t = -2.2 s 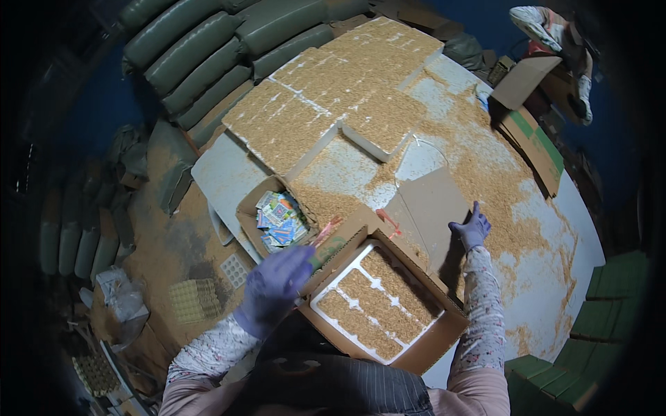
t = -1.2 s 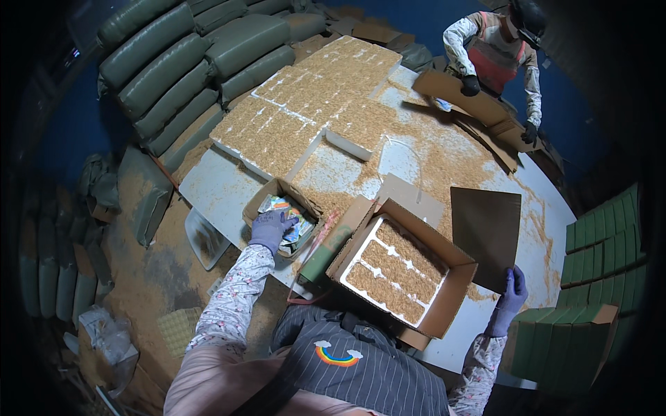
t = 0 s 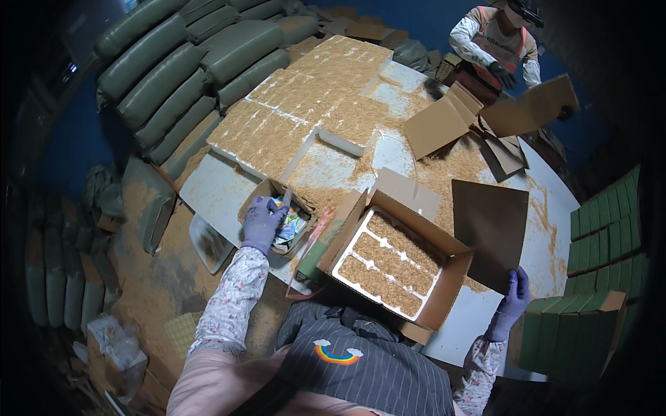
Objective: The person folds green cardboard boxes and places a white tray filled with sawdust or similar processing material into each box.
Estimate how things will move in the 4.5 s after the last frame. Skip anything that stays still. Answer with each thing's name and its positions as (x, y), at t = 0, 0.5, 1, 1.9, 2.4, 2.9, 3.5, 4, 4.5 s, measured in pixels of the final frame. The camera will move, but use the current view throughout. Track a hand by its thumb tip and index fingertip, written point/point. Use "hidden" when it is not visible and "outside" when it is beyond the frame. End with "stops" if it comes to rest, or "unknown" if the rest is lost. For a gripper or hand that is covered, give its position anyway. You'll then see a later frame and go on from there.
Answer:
green cardboard box: (394, 265) (394, 265) (398, 267) (499, 372) hidden (616, 321) stops
green cardboard box: (325, 239) (325, 239) (325, 239) (325, 239) (325, 239) (325, 239) (388, 267) (418, 240) (416, 254)
brown cardboard sheet: (489, 231) (411, 247) (393, 270) (485, 381) hidden hidden hidden hidden hidden
left hand: (286, 212)/(275, 212) (357, 237)/(349, 222) (365, 240)/(367, 227) (502, 290)/(505, 269) (584, 296)/(592, 297) (552, 303)/(555, 284) (365, 286)/(367, 254) (370, 192)/(368, 183) (390, 213)/(398, 195)
right hand: (512, 274)/(513, 267) (421, 306)/(418, 298) (456, 283)/(458, 271) (470, 413)/(473, 397) unknown

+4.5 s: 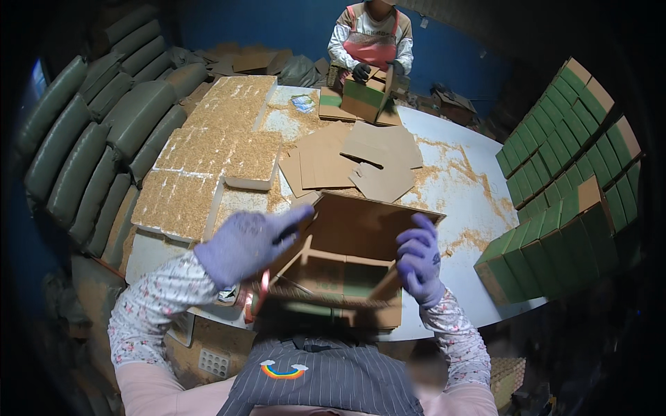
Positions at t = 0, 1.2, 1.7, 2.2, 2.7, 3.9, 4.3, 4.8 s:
green cardboard box: (349, 260) (347, 274) (353, 283) (368, 288) (364, 275) (331, 264) stops
white tray of sawdust: (187, 205) (187, 205) (187, 205) (195, 204) (210, 184) (325, 269) stops
brown cardboard sheet: (383, 180) (383, 180) (383, 180) (383, 180) (383, 180) (379, 181) (385, 199) (426, 228)
left hand: (301, 237)/(303, 217) (289, 228)/(291, 239) (157, 293)/(152, 288) (191, 225)/(181, 235) (183, 205)/(190, 198) (293, 265)/(287, 240) (218, 269)/(211, 266) (228, 272)/(219, 270)
right hand: (386, 270)/(396, 267) (406, 240)/(401, 232) (404, 241)/(400, 240) (427, 254)/(423, 253) (419, 247)/(415, 246) (363, 205)/(385, 184) (405, 201)/(410, 203) (449, 230)/(458, 239)

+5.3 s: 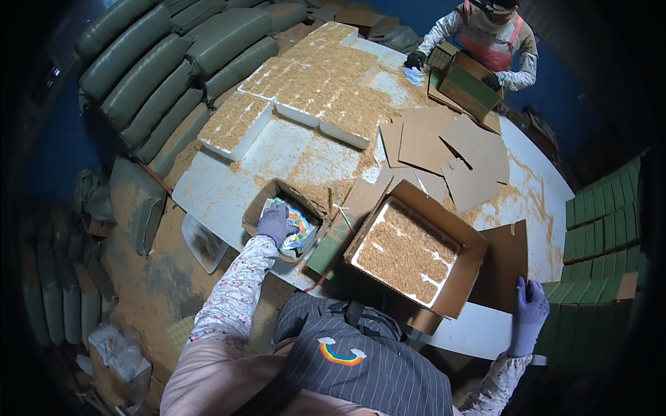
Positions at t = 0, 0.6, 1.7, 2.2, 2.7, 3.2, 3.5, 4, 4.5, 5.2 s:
green cardboard box: (416, 253) (416, 253) (416, 253) (401, 249) (477, 355) hidden hidden hidden hidden hidden
brown cardboard sheet: (503, 265) (500, 262) (428, 258) (397, 253) (485, 352) hidden hidden hidden hidden hidden
small colorful leaflet: (288, 214) (301, 212) hidden hidden hidden hidden hidden hidden hidden hidden
pink plastic strap: (317, 283) (317, 283) hidden hidden (411, 284) (524, 401) (558, 388) (541, 381) hidden (549, 406)
left hand: (293, 223)/(285, 216) (290, 205)/(286, 203) (406, 227)/(415, 216) (371, 233)/(356, 218) (497, 274)/(500, 254) (610, 275)/(603, 279) (616, 260)/(612, 263) unknown
right hand: (521, 281)/(524, 291) (512, 274)/(519, 287) (439, 277)/(443, 268) (422, 259)/(433, 256) (466, 387)/(466, 374) unknown

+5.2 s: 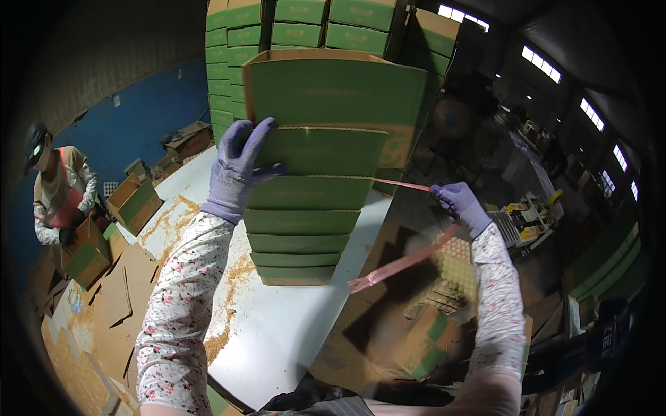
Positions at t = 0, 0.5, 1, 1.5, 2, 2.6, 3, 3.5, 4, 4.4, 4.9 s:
green cardboard box: (333, 99) (353, 98) (362, 105) (335, 100) (249, 112) stops
pink plastic strap: (432, 244) (407, 206) hidden hidden hidden hidden hidden hidden hidden hidden hidden
left hand: (276, 166)/(269, 122) (308, 91)/(293, 68) (309, 115)/(301, 104) (224, 136)/(245, 143) (193, 347)/(170, 323) outside outside outside/(154, 413) outside outside unknown
right hand: (435, 186)/(440, 203) (448, 169)/(437, 163) (408, 356)/(401, 354) (376, 149)/(368, 146) (342, 293)/(346, 279) (197, 373)/(193, 365) (167, 414)/(149, 404) outside (184, 395)/(182, 374) (174, 359)/(174, 358) (170, 367)/(168, 355)

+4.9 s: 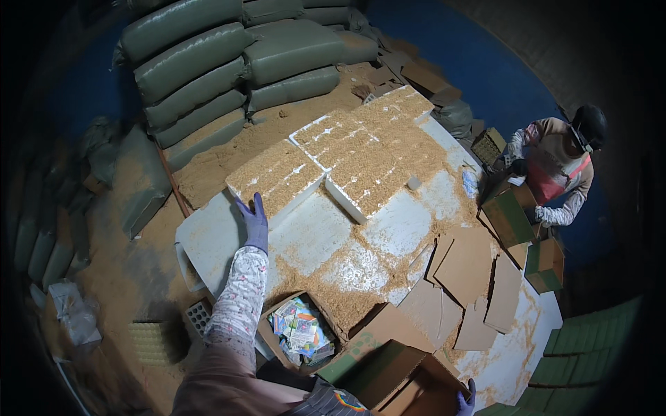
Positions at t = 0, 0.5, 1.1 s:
green cardboard box: (411, 385) (411, 394) outside
white tray of sawdust: (274, 181) (319, 217) (427, 370)
left hand: (257, 196)/(234, 198) (276, 239)/(286, 224) (417, 377)/(424, 345)
right hand: (466, 389)/(471, 378) (462, 395)/(460, 388) (471, 372)/(464, 366)

